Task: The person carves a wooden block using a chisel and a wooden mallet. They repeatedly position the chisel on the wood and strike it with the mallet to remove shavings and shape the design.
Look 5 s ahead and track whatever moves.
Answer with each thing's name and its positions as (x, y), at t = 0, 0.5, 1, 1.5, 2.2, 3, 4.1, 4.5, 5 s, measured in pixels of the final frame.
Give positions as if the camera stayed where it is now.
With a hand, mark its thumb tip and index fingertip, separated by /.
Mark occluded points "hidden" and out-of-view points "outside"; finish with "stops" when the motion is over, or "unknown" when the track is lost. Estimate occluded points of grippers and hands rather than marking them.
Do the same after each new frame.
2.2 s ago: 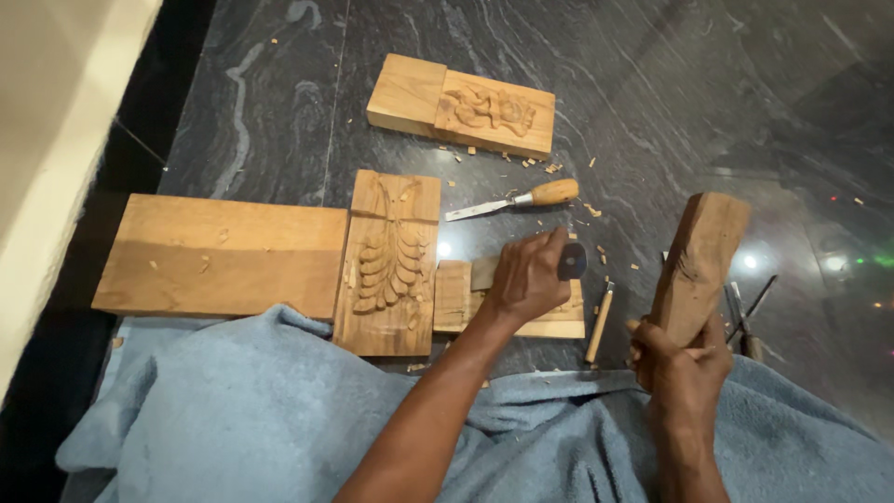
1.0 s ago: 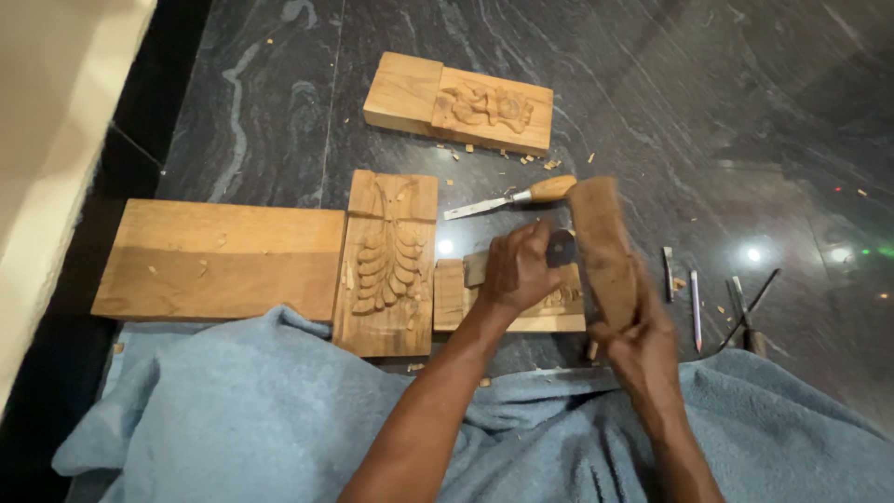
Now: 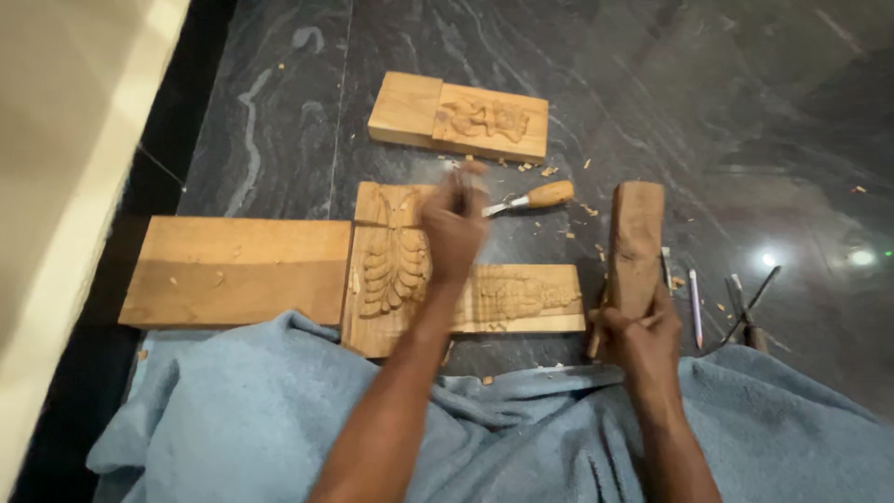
wooden mallet: (636, 256) (623, 259) (618, 254) (616, 259) (587, 205) (591, 155) (748, 175) (579, 184) (680, 185)
wide flat dark chisel blade: (460, 200) (455, 230) (463, 218) (474, 231) (466, 230) (482, 233) (474, 231) (486, 248) (473, 234)
left hand: (480, 186)/(485, 171) (485, 235)/(480, 212) (504, 235)/(492, 218) (509, 241)/(494, 230) (482, 237)/(485, 221) (491, 238)/(498, 222) (492, 237)/(492, 225) (495, 253)/(496, 236) (495, 240)/(493, 227)
right hand: (598, 315)/(617, 286) (590, 313)/(606, 288) (588, 311)/(604, 285) (585, 317)/(603, 287) (575, 288)/(625, 211) (585, 246)/(642, 176) (637, 249)/(798, 191) (586, 271)/(641, 194) (623, 275)/(748, 198)

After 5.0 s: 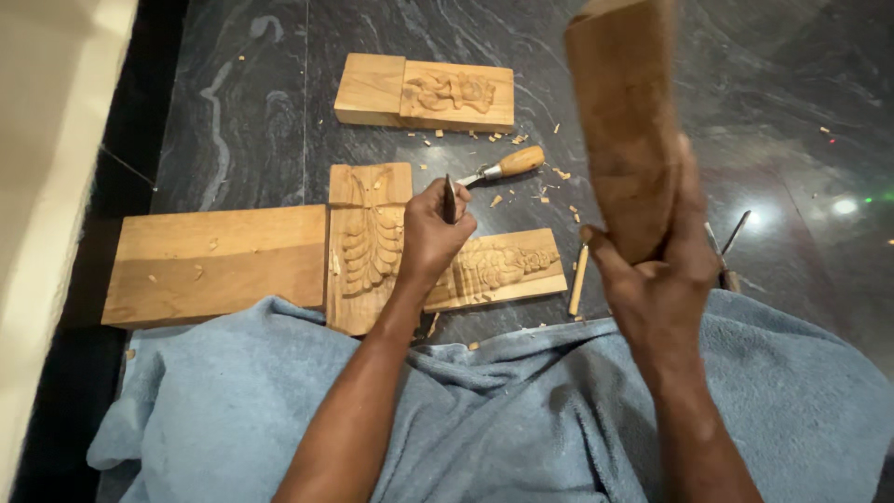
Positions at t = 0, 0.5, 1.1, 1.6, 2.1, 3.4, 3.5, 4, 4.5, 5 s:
wooden mallet: (627, 136) (499, 197) (636, 136) (592, 150) (621, 159) (552, 205) (616, 183) (525, 231) (764, 227) (739, 240)
wide flat dark chisel blade: (447, 210) (462, 228) (456, 223) (426, 216) (464, 250) (429, 253) (423, 246) (463, 269) (525, 278) (510, 287)
left hand: (468, 213)/(465, 201) (478, 231)/(475, 207) (475, 232)/(474, 218) (459, 214)/(455, 202) (478, 251)/(475, 238) (458, 249)/(458, 238) (458, 241)/(452, 227) (476, 277)/(472, 262) (563, 279)/(558, 247) (542, 284)/(536, 259)
right hand: (584, 231)/(688, 141) (545, 259)/(566, 177) (586, 230)/(687, 153) (579, 245)/(651, 161) (573, 261)/(650, 186) (551, 290)/(606, 224) (572, 276)/(655, 216) (553, 296)/(590, 240) (672, 294)/(718, 289) (671, 300)/(710, 298)

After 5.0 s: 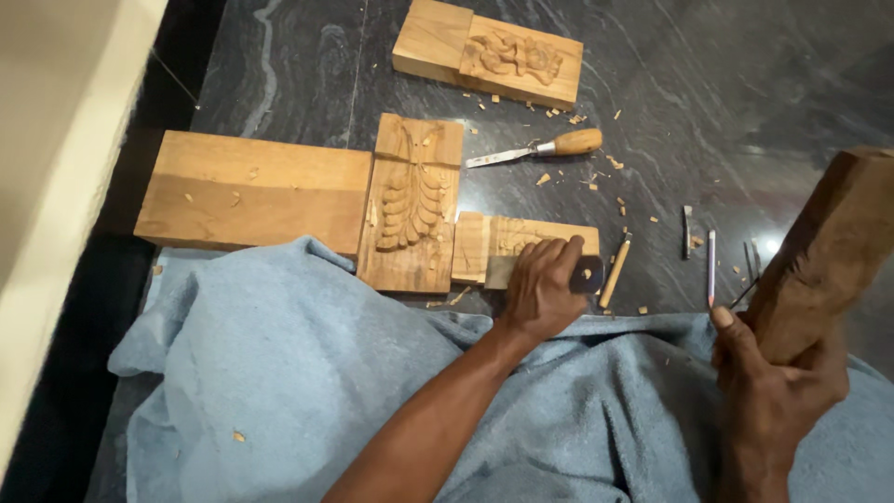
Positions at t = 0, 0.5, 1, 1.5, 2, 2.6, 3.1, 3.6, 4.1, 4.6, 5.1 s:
wooden mallet: (810, 263) (632, 282) (690, 276) (735, 288) (627, 280) (684, 279) (679, 279) (717, 268) (756, 265) (799, 269) (696, 273)
wide flat dark chisel blade: (546, 274) (544, 273) (538, 275) (540, 276) (539, 270) (539, 269) (563, 263) (547, 255) stops
left hand: (580, 275)/(580, 249) (569, 280)/(577, 248) (565, 285)/(574, 243) (563, 287)/(572, 248) (563, 281)/(570, 240) (563, 279)/(567, 233) (606, 278)/(613, 236) (580, 254)/(579, 224) (573, 260)/(578, 222) (577, 264)/(576, 242) (569, 258)/(576, 235)
right hand: (721, 312)/(765, 316) (614, 338)/(676, 302) (629, 328)/(678, 309) (637, 326)/(684, 304) (604, 335)/(656, 299) (610, 327)/(664, 293) (623, 322)/(648, 308) (639, 315)/(717, 286) (659, 313)/(724, 291) (674, 313)/(736, 294) (636, 311)/(660, 302)

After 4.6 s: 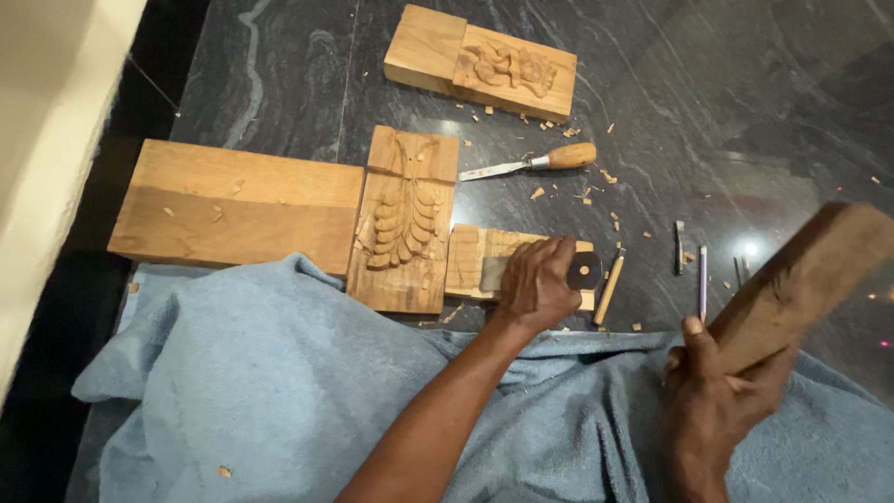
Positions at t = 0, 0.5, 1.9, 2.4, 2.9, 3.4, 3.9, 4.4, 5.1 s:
wooden mallet: (789, 291) (688, 291) (707, 266) (703, 279) (693, 272) (625, 257) (658, 251) (737, 255) (653, 247)
wide flat dark chisel blade: (542, 272) (540, 274) (532, 265) (563, 249) (539, 246) (538, 246) (533, 252) (531, 253) (532, 242)
left hand: (569, 279)/(569, 257) (560, 274)/(568, 250) (556, 266)/(556, 251) (607, 261)/(611, 236) (573, 251)/(564, 239) (583, 259)/(567, 236) (567, 251)/(559, 241) (556, 255)/(555, 243) (576, 247)/(566, 222)
right hand: (667, 332)/(727, 314) (628, 329)/(652, 320) (610, 317)/(652, 294) (643, 317)/(671, 307) (635, 318)/(666, 298) (599, 318)/(654, 266) (612, 303)/(662, 275) (644, 293)/(688, 280) (604, 302)/(641, 276)

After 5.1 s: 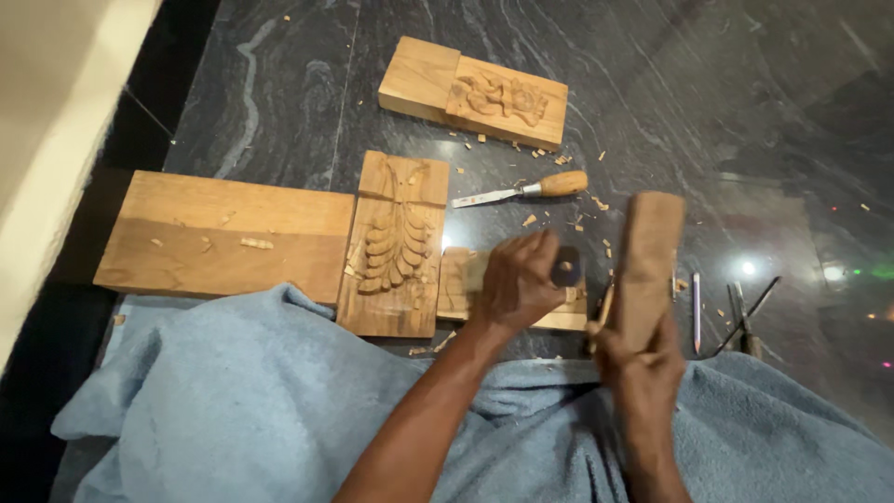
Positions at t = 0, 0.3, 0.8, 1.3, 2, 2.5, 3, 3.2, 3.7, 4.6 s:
wooden mallet: (647, 274) (707, 282) (726, 261) (644, 258) (610, 264) (711, 258) (632, 267) (682, 268) (637, 275) (727, 277)
wide flat dark chisel blade: (525, 268) (553, 261) (533, 257) (532, 256) (528, 256) (538, 269) (531, 266) (536, 270) (529, 269) (573, 294)
left hand: (569, 273)/(559, 248) (601, 262)/(586, 254) (568, 255)/(555, 247) (563, 255)/(553, 244) (563, 258)/(552, 243) (584, 268)/(568, 260) (573, 271)/(560, 257) (570, 272)/(559, 258) (562, 271)/(551, 262) (627, 309)/(610, 265)
right hand: (598, 330)/(636, 303) (647, 320)/(676, 305) (645, 308)/(695, 290) (616, 309)/(656, 275) (586, 323)/(632, 275) (649, 309)/(691, 279) (602, 326)/(667, 280) (617, 327)/(667, 292) (606, 331)/(641, 298) (665, 322)/(696, 303)

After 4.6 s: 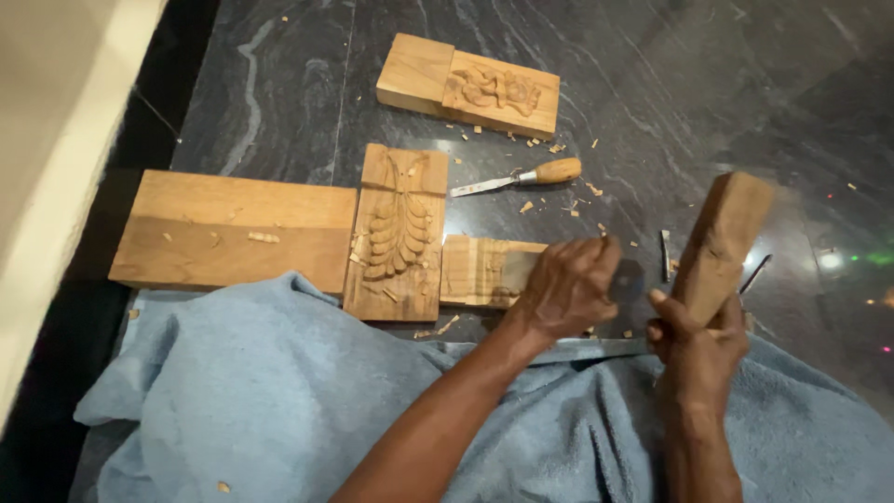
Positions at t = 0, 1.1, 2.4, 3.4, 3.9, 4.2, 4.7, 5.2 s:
wooden mallet: (718, 251) (636, 272) (696, 251) (718, 275) (626, 295) (700, 285) (727, 274) (621, 290)
wide flat dark chisel blade: (570, 272) (538, 269) (565, 281) (534, 284) (531, 285) (563, 286) (534, 279) (533, 281)
left hand: (622, 285)/(605, 244) (561, 273)/(558, 254) (596, 287)/(593, 255) (562, 286)/(557, 278) (559, 289)/(555, 270) (596, 306)/(598, 268) (563, 285)/(557, 268) (565, 287)/(561, 265)
right hand: (658, 296)/(689, 278) (626, 314)/(655, 287) (638, 304)/(675, 283) (644, 329)/(683, 309) (615, 346)/(652, 311) (646, 332)/(679, 309) (656, 328)/(710, 299) (602, 350)/(655, 300)

